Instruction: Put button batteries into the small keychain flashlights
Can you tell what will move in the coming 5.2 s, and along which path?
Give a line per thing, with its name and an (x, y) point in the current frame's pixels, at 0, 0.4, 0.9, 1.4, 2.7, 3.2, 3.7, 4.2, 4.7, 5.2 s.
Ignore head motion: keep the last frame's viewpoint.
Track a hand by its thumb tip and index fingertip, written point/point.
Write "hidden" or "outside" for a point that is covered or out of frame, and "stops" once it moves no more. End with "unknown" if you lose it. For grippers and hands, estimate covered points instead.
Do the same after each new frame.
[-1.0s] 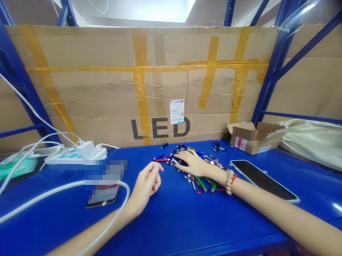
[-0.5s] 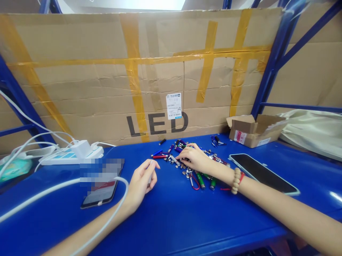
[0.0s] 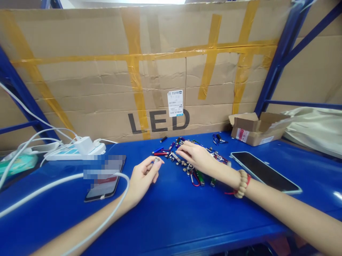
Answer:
silver keychain flashlight: (156, 161) (155, 163) (157, 169) (160, 174) (164, 172) (158, 166) (159, 174) stops
silver flashlight end cap: hidden (177, 159) (173, 159) (167, 168) (169, 171) (164, 164) (166, 170) stops
left hand: (162, 160)/(163, 165) (161, 160)/(163, 165) (166, 168)/(168, 165) (169, 173)/(172, 172) (165, 173)/(173, 171) (160, 169)/(164, 164) (162, 173)/(165, 170) stops
right hand: (180, 149)/(176, 149) (176, 159)/(176, 157) (172, 159)/(173, 160) (171, 164)/(167, 164) (169, 170)/(172, 183) (205, 128)/(204, 131) (202, 148)/(199, 146) (217, 150)/(216, 152) (211, 150)/(207, 150) (204, 152)/(198, 152)

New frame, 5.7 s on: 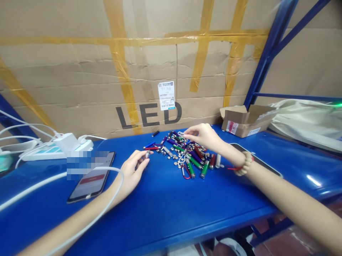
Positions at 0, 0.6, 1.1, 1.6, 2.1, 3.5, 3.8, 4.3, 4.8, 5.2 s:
silver keychain flashlight: (143, 158) (151, 170) (149, 164) (147, 167) (148, 165) (144, 165) (145, 167) (150, 168) (150, 165) (149, 164)
silver carabiner clip: (182, 134) (165, 151) (158, 162) (159, 163) (159, 163) (155, 163) (156, 164) (160, 166) stops
silver flashlight end cap: (148, 154) (159, 167) hidden hidden hidden hidden hidden hidden hidden hidden
left hand: (148, 158)/(151, 156) (157, 168)/(159, 169) (152, 159)/(154, 170) (155, 163)/(155, 170) (157, 164)/(158, 159) (157, 164)/(156, 158) (159, 167)/(158, 162) (160, 168)/(159, 164) (162, 165)/(161, 160) (159, 163)/(160, 160)
right hand: (184, 137)/(184, 138) (167, 152)/(167, 154) (166, 164)/(165, 165) (162, 169)/(155, 158) (162, 165)/(156, 163) (161, 163)/(160, 164) (160, 164)/(159, 165) (164, 168)/(161, 166) stops

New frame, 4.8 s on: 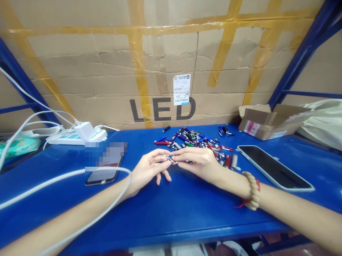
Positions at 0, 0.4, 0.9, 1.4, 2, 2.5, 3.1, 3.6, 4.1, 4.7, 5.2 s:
silver carabiner clip: (172, 159) (173, 159) (171, 156) (167, 152) (170, 157) (169, 160) (170, 159) (169, 157) (169, 157) (182, 143) (173, 159)
left hand: (176, 160)/(173, 155) (172, 158)/(172, 154) (172, 156)/(171, 147) (167, 153)/(168, 154) (170, 155)/(169, 158) (170, 156)/(168, 158) (172, 158)/(170, 160) (173, 161)/(172, 153) (167, 161)/(170, 154) (167, 165)/(168, 162) (170, 162)/(170, 164)
right hand: (176, 163)/(174, 162) (177, 162)/(176, 162) (178, 160)/(174, 159) (177, 158)/(171, 151) (175, 161)/(168, 152) (174, 163)/(168, 156) (173, 163)/(173, 163) (173, 163)/(172, 161) (173, 161)/(170, 159) (185, 146)/(185, 147) (174, 163)/(167, 159)

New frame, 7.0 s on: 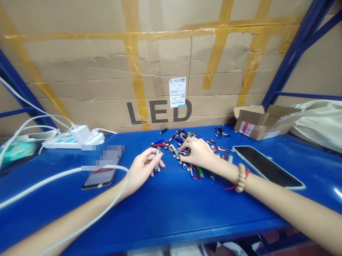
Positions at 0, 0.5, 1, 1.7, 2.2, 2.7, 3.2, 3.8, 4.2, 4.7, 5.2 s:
silver keychain flashlight: (158, 156) (150, 154) (149, 153) (151, 158) (150, 157) (151, 159) (151, 159) (146, 154) (152, 158) (154, 159) (154, 161)
silver carabiner clip: (180, 156) (183, 151) (184, 148) (164, 168) (164, 166) (164, 167) (164, 170) (161, 162) (162, 161) (164, 165) (165, 159)
left hand: (163, 153)/(162, 157) (157, 148)/(157, 156) (154, 148)/(156, 160) (163, 156)/(157, 161) (164, 158)/(153, 162) (165, 161)/(156, 163) (167, 160)/(156, 162) (161, 153)/(150, 158) (163, 157)/(155, 164) (165, 160)/(156, 166) (166, 160)/(157, 168)
right hand: (181, 154)/(181, 151) (185, 152)/(184, 154) (184, 147)/(183, 148) (166, 166)/(165, 168) (169, 166)/(164, 165) (163, 173)/(164, 168) (166, 167)/(165, 167) (164, 169)/(159, 157) (167, 165)/(160, 158) (165, 167)/(166, 167) (168, 161)/(168, 164)

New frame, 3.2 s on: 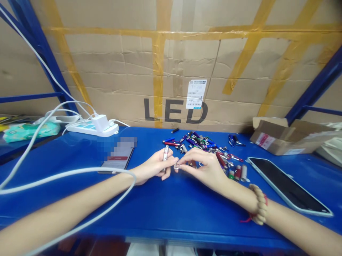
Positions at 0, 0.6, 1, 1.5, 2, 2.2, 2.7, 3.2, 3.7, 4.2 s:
silver keychain flashlight: (166, 155) (163, 149) (169, 154) (171, 156) (172, 157) (174, 160) (177, 163) (177, 161) (174, 155) (202, 140)
silver carabiner clip: (177, 167) (177, 159) (178, 159) (180, 163) (182, 157) (186, 151) (182, 156) (183, 154) (182, 150) (208, 127)
left hand: (182, 158)/(170, 159) (176, 151)/(164, 153) (177, 155)/(168, 160) (179, 158)/(170, 163) (180, 159)/(170, 164) (180, 160)/(171, 169) (180, 164)/(172, 173) (181, 163)/(176, 167) (178, 155)/(175, 159) (178, 153)/(174, 155)
right hand: (180, 165)/(178, 165) (177, 167)/(173, 154) (180, 163)/(173, 156) (178, 165)/(177, 165) (182, 160)/(181, 162) (187, 155)/(182, 152) (184, 160)/(179, 154) (185, 158)/(180, 152) (185, 156)/(178, 150) (211, 128)/(206, 130)

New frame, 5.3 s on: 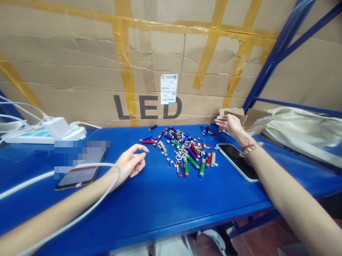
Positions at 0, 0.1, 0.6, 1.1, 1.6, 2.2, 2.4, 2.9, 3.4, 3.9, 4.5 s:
silver keychain flashlight: (222, 125) (222, 127) (213, 131) stops
silver carabiner clip: (220, 118) (219, 120) (209, 128) (208, 127) stops
silver flashlight barrel: (163, 146) (163, 146) (163, 146) (163, 146) (163, 146) (166, 145) (163, 139) (141, 148) (135, 152) (135, 153) (143, 156)
left hand: (149, 152)/(147, 151) (149, 152)/(147, 151) (149, 153)/(148, 153) (148, 153)/(148, 153) (145, 154)/(147, 153) (146, 153)/(145, 152) (149, 154)/(148, 146) (146, 151)/(149, 156) (146, 154)/(141, 156) (147, 152)/(143, 157) (150, 155)/(147, 163)
right hand: (223, 117)/(220, 119) (221, 119)/(219, 120) (211, 129)/(209, 129) (209, 130)/(208, 130) (169, 156)/(163, 144) (173, 146)/(168, 147) (168, 144)/(163, 142) (160, 180)/(153, 160) (164, 156)/(162, 154) (166, 153)/(167, 153) (163, 151)/(164, 151)

